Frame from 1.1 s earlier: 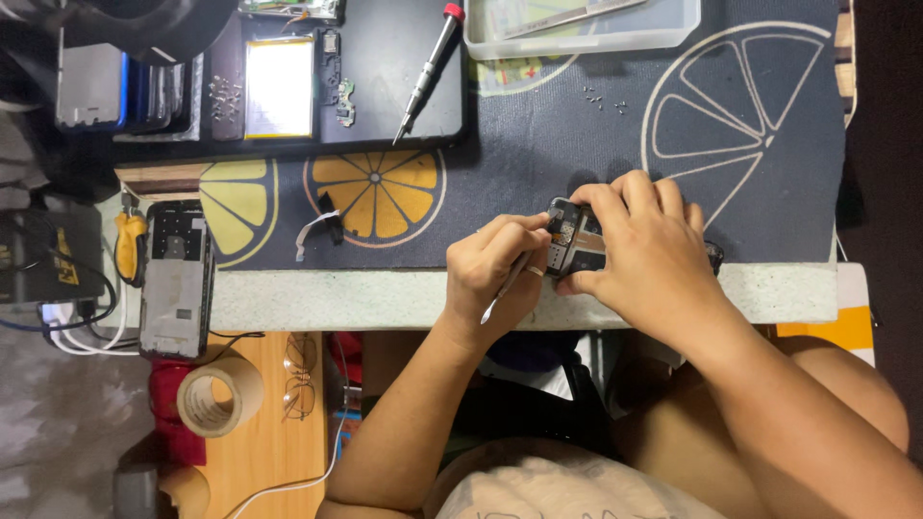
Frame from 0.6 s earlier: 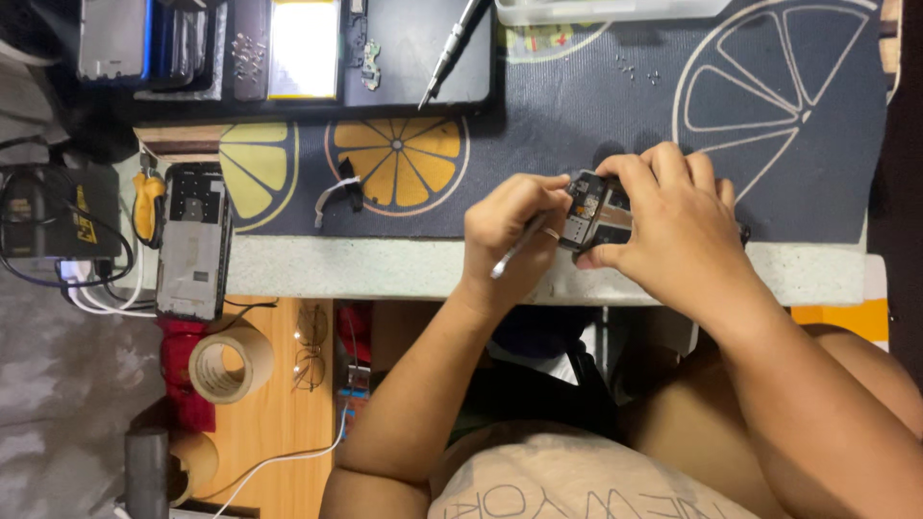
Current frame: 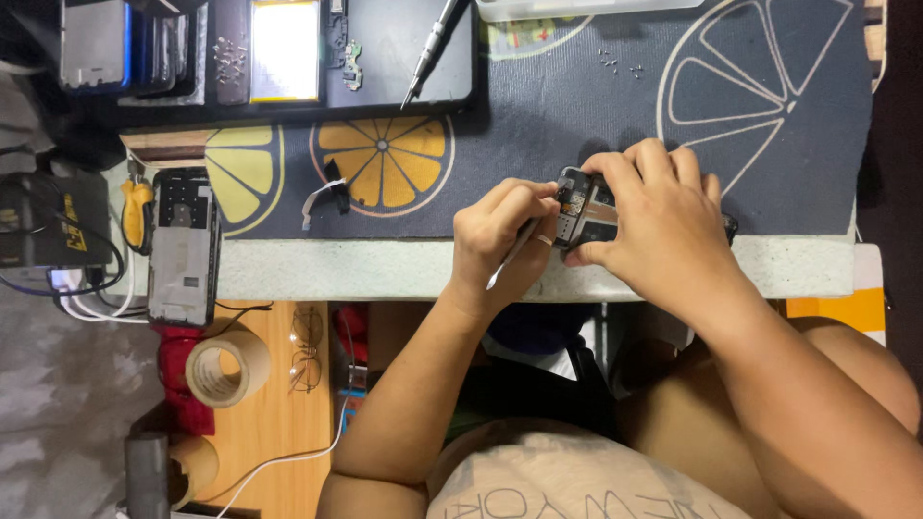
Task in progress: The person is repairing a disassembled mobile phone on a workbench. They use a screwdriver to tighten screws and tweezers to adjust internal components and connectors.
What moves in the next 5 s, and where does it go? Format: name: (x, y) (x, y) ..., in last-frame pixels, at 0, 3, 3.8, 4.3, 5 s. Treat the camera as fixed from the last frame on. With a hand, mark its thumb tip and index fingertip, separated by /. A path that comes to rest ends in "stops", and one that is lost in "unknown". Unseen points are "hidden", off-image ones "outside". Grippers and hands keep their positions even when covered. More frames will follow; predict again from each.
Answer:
flat metal pry tool: (512, 254) (521, 247) (489, 237) stops
left hand: (549, 206)/(544, 209) (551, 200)/(547, 190) (541, 213)/(531, 204) stops
right hand: (572, 264)/(587, 175) outside (569, 261)/(584, 177) stops

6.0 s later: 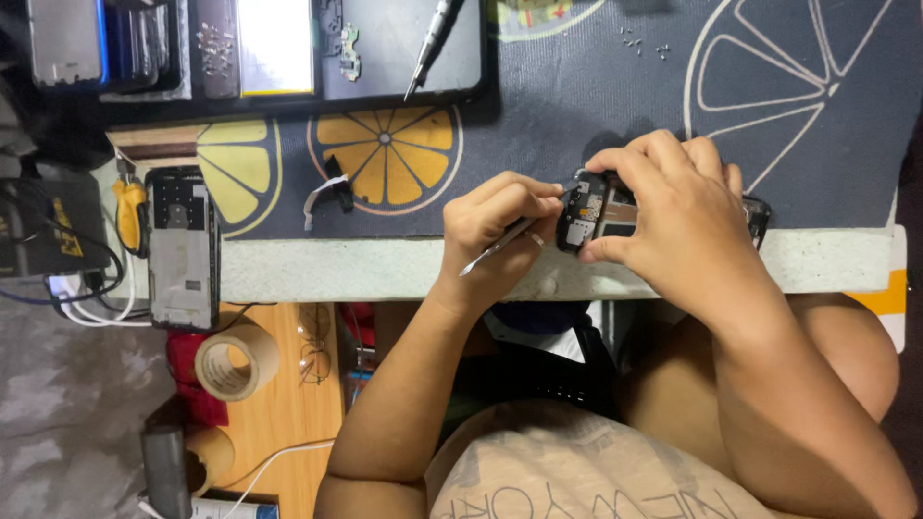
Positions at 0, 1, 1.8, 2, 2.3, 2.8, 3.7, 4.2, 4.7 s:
opened phone with exposed internals: (662, 221) (666, 221) (665, 220) (668, 221) (666, 223) (665, 218) (683, 210) (688, 211) (680, 221)
flat metal pry tool: (500, 242) (503, 242) (507, 244) (519, 255) (504, 243) (508, 250) outside outside outside
left hand: (557, 208)/(545, 207) (560, 202)/(550, 200) (562, 206)/(550, 205) (562, 211)/(559, 209) (560, 204)/(551, 202) (562, 205)/(551, 206) outside outside unknown

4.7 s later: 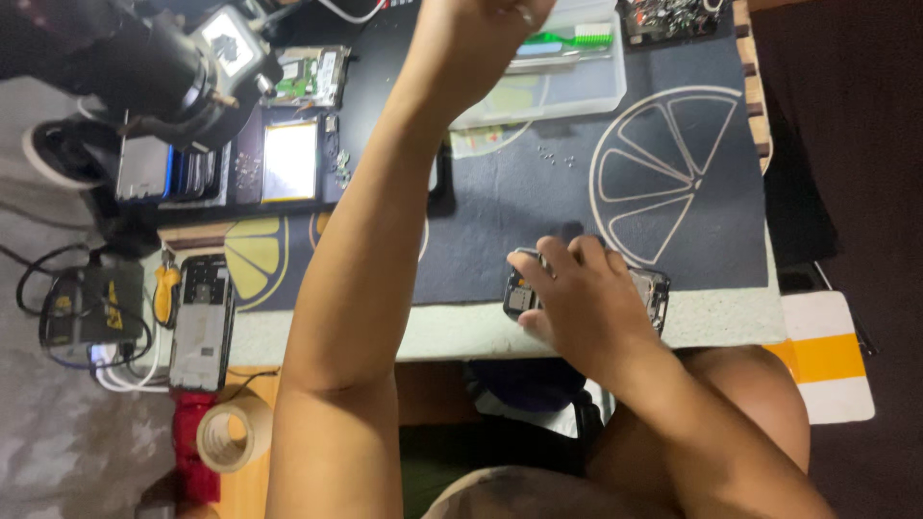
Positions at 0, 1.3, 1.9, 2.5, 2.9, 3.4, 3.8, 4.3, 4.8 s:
opened phone with exposed internals: (586, 296) (553, 310) (553, 310) (562, 296) stops
curved metal tweezers: hidden (469, 276) (439, 268) (437, 275) (438, 276) (439, 275) (437, 268) (442, 276) (443, 277)
right hand: (523, 321)/(514, 251) (505, 267)/(503, 255) (515, 280)/(519, 226) (523, 333)/(523, 250) stops

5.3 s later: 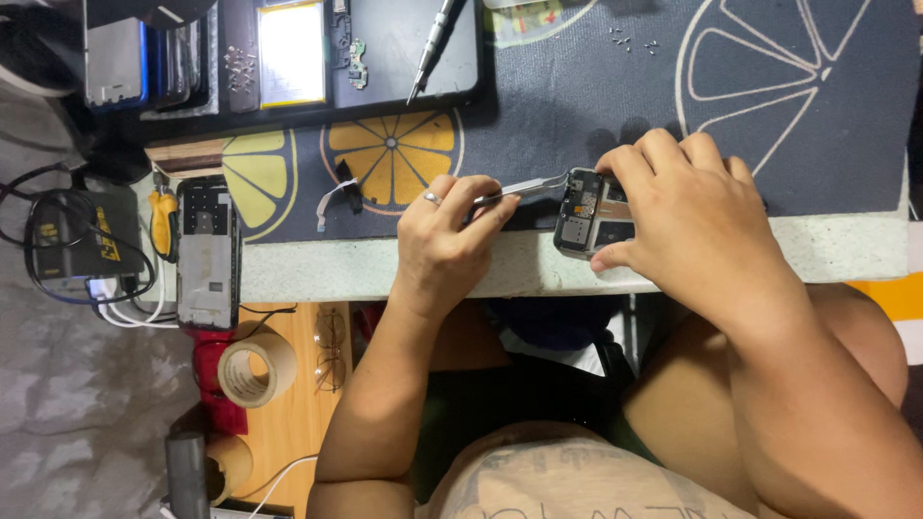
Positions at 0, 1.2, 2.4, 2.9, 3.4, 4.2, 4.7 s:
opened phone with exposed internals: (658, 219) (659, 217) (643, 227) stops
curved metal tweezers: (509, 192) (503, 157) (475, 186) (501, 207) stops
left hand: (488, 209)/(512, 196) (507, 184)/(498, 158) (471, 206)/(465, 188) (482, 228)/(502, 205) (496, 216)/(506, 201) stops
right hand: (594, 263)/(606, 168) (594, 256)/(604, 162) (587, 266)/(592, 173) stops

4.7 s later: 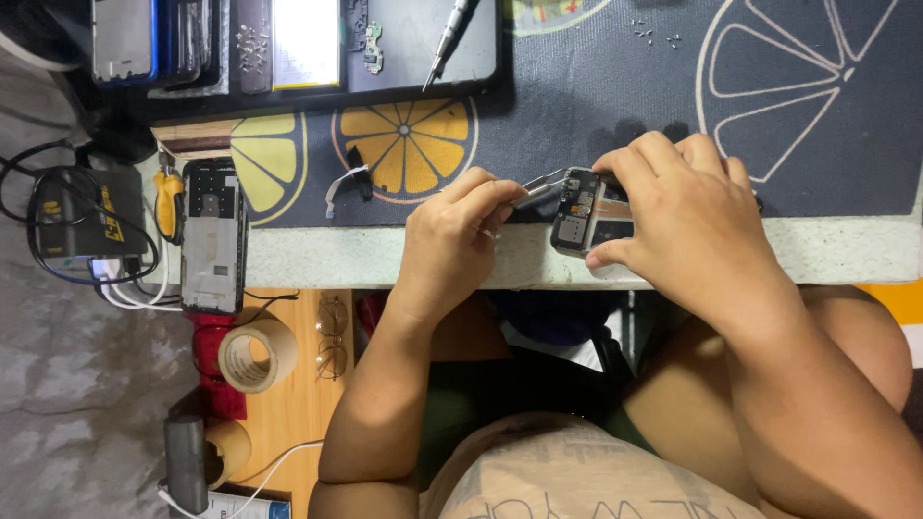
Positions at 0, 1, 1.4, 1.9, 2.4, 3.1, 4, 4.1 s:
left hand: (504, 206)/(517, 192) (492, 219)/(518, 194) (491, 218)/(520, 192) (488, 228)/(527, 188) (489, 230)/(531, 185) (496, 217)/(531, 180) stops

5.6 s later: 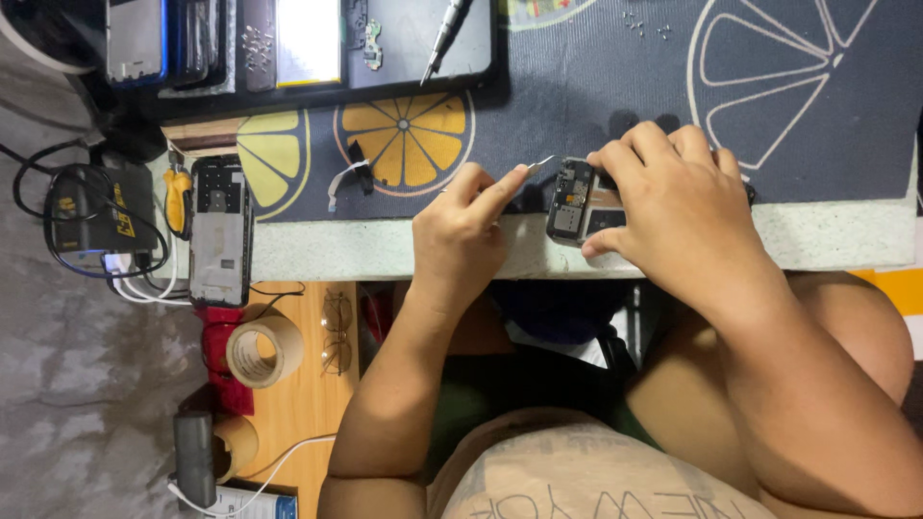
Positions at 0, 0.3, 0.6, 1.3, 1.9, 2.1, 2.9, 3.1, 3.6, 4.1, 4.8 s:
curved metal tweezers: (508, 180) (515, 182) (513, 183) (506, 181) (523, 42) outside outside hidden hidden hidden hidden
precision screwdriver with red cap: (451, 22) (451, 22) (451, 22) (451, 22) (451, 22) (451, 22) outside outside (520, 144) (541, 145) (561, 150)
left hand: (491, 210)/(528, 166) (494, 211)/(532, 167) (489, 215)/(527, 169) (488, 213)/(526, 169) (510, 71)/(517, 48) outside outside/(448, 6) outside (536, 148)/(492, 113) (554, 145)/(530, 109) (589, 148)/(569, 92)
right hand: (587, 250)/(599, 164) (590, 251)/(600, 165) (588, 250)/(599, 163) (588, 253)/(597, 167) (596, 259)/(580, 170) (597, 259)/(567, 167) (591, 261)/(591, 160) (593, 261)/(602, 161) (601, 252)/(583, 163) (596, 253)/(582, 162) (599, 254)/(594, 173)

